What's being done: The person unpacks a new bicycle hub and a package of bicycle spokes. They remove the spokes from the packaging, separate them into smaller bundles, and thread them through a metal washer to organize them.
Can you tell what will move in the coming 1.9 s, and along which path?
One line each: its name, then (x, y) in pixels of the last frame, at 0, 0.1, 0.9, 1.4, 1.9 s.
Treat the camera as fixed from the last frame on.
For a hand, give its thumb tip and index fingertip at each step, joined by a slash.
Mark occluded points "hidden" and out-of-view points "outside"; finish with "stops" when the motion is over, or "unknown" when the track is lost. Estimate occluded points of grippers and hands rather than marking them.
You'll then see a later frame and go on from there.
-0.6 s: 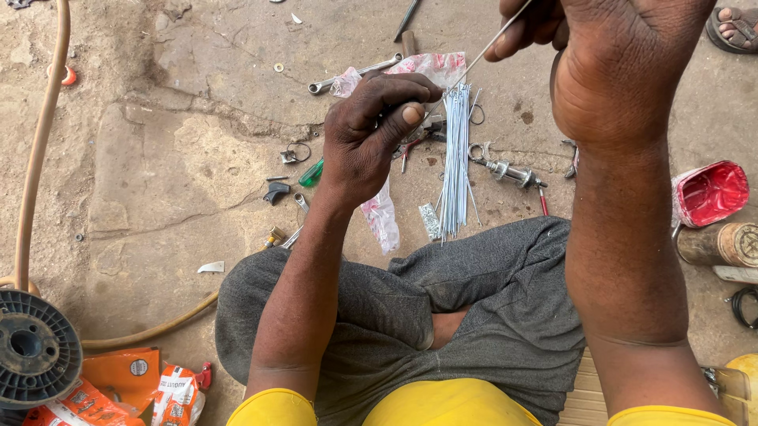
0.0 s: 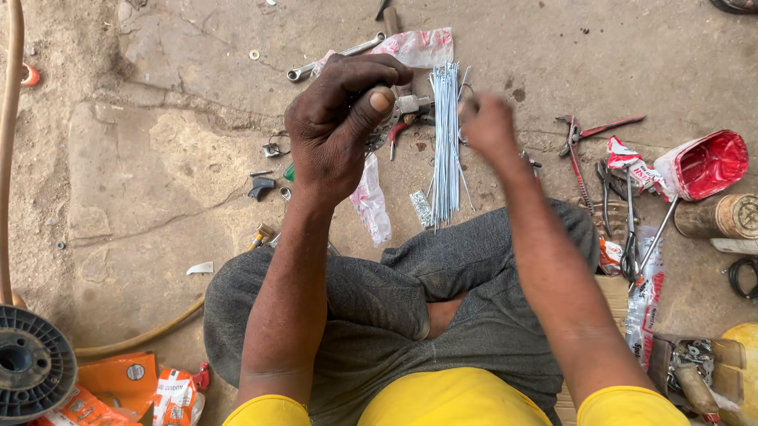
metal bicycle hub: (372, 130) (372, 128) (416, 99) (435, 109) (393, 93)
small bundle of spokes: hidden hidden (466, 103) (476, 89) (443, 129)
left hand: (384, 101)/(394, 83) (382, 99)/(391, 81) (428, 83)/(421, 71) (442, 91)/(436, 77) (418, 95)/(414, 76)
right hand: (462, 98)/(461, 106) (443, 136)/(457, 131) (456, 137)/(468, 135) (468, 122)/(465, 131) (431, 132)/(429, 135)

